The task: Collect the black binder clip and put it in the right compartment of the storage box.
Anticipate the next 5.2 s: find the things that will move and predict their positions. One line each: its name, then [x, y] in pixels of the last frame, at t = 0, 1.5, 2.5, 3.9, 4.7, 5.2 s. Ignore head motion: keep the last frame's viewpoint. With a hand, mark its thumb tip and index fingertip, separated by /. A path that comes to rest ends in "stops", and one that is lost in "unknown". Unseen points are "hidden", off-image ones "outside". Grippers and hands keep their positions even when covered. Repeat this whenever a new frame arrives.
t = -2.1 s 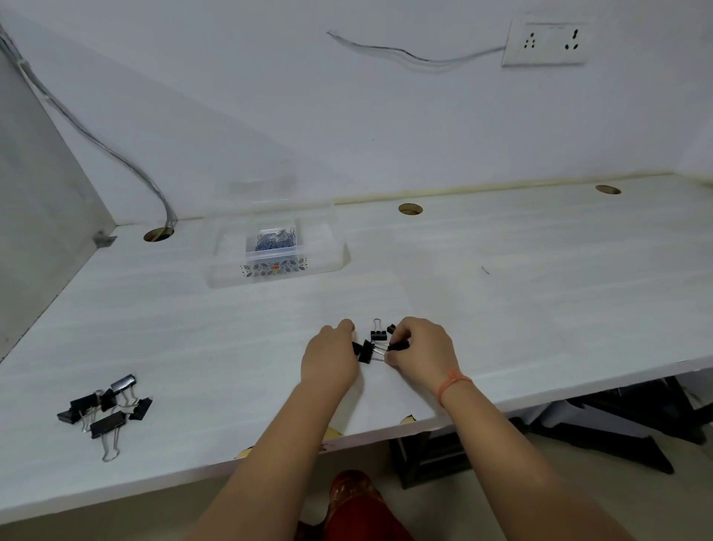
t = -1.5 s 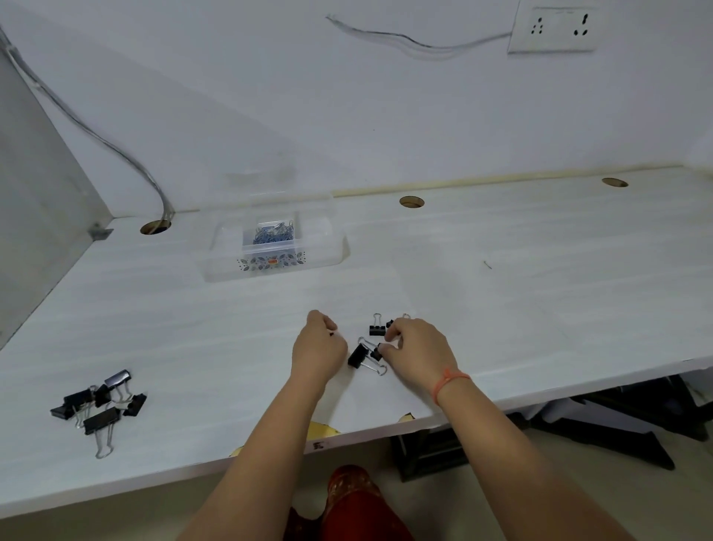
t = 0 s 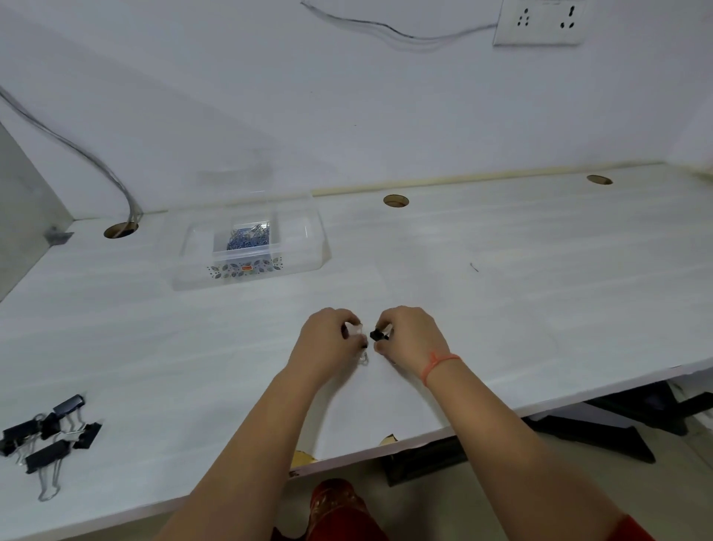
bunch of small black binder clips: [353, 338] [257, 339] [288, 233] hidden hidden hidden
bunch of small black binder clips: [380, 335] [336, 319] [303, 236] hidden hidden hidden
bunch of large black binder clips: [31, 443] [31, 443] hidden [32, 442] [4, 445] [7, 436]
bunch of a few black binder clips: [78, 419] [78, 419] hidden [112, 409] [101, 406] [81, 401]
left hand: [360, 331]/[360, 325] [244, 320]/[254, 326] [269, 187]/[278, 195] [43, 476]/[35, 458] outside [17, 431]/[3, 436]
right hand: [377, 339]/[377, 328] [334, 290]/[319, 301] [299, 184]/[299, 202] [108, 417]/[117, 404] [83, 418]/[107, 398] [75, 364]/[74, 386]

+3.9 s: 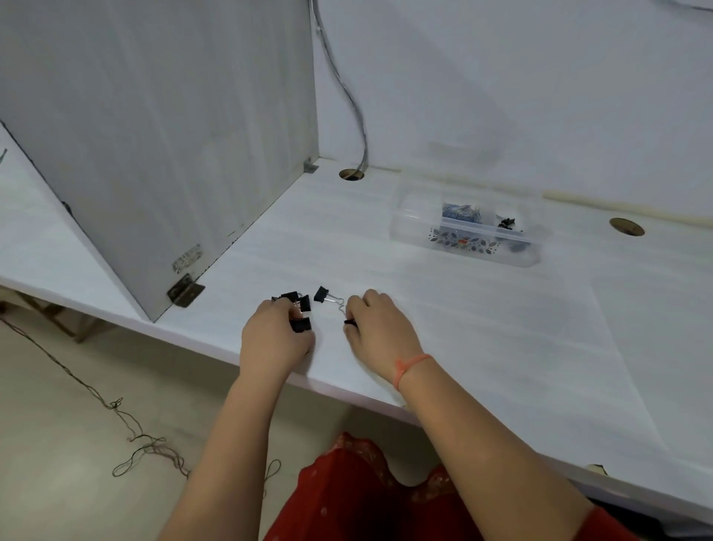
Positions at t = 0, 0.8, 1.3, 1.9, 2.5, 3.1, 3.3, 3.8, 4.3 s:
bunch of large black binder clips: [295, 310] [282, 304] [279, 298] [259, 297] [284, 298] [305, 315] [324, 308] [427, 267] [500, 192]
bunch of a few black binder clips: [343, 312] [336, 306] [322, 296] [325, 305] [361, 306] [399, 306] [412, 306] [520, 277] [539, 199]
left hand: [301, 337]/[298, 322] [282, 305]/[280, 293] [290, 298]/[282, 297] [258, 291]/[254, 280] [298, 286]/[290, 284] [318, 279]/[319, 290] [321, 293]/[333, 289] [434, 244]/[442, 248] [496, 175]/[512, 177]
right hand: [348, 317]/[351, 310] [333, 310]/[345, 303] [335, 268]/[327, 284] [315, 300]/[326, 292] [347, 285]/[352, 299] [392, 275]/[377, 299] [425, 291]/[409, 287] [512, 259]/[514, 255] [544, 174]/[537, 176]

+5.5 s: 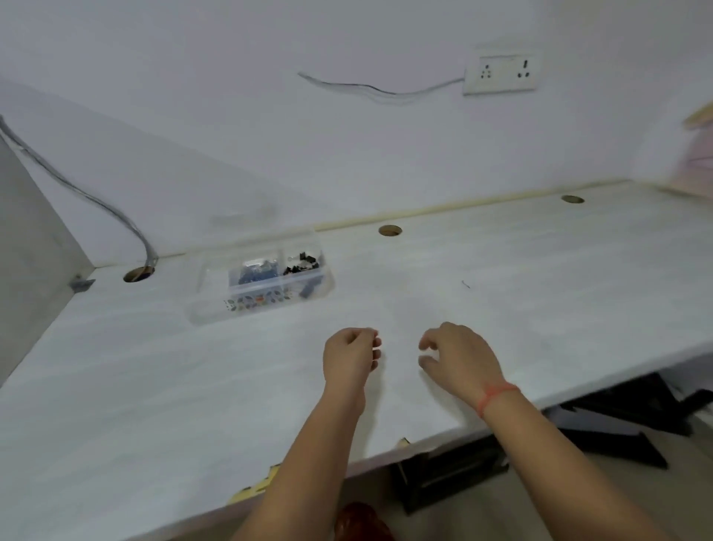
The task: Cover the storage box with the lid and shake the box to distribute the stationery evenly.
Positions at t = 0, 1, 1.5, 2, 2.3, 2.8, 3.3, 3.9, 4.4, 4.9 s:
clear plastic lid: [457, 351] [449, 314] [310, 320] [268, 289] [247, 266] [252, 258] [254, 260] [259, 262] [259, 264] [263, 272]
left hand: [370, 334]/[379, 337] [354, 335]/[356, 337] [208, 386]/[221, 375] [172, 336]/[177, 330] [161, 310]/[164, 300] [174, 285]/[188, 289] [174, 295]/[176, 294] [173, 276]/[181, 296] [175, 280]/[179, 292] [184, 251]/[183, 274]
right hand: [420, 353]/[420, 342] [441, 243]/[441, 244] [396, 241]/[384, 234] [354, 275]/[355, 262] [331, 256]/[331, 250] [324, 250]/[324, 254] [323, 248]/[326, 251] [325, 250]/[328, 262] [331, 253]/[327, 261] [324, 241]/[322, 245]

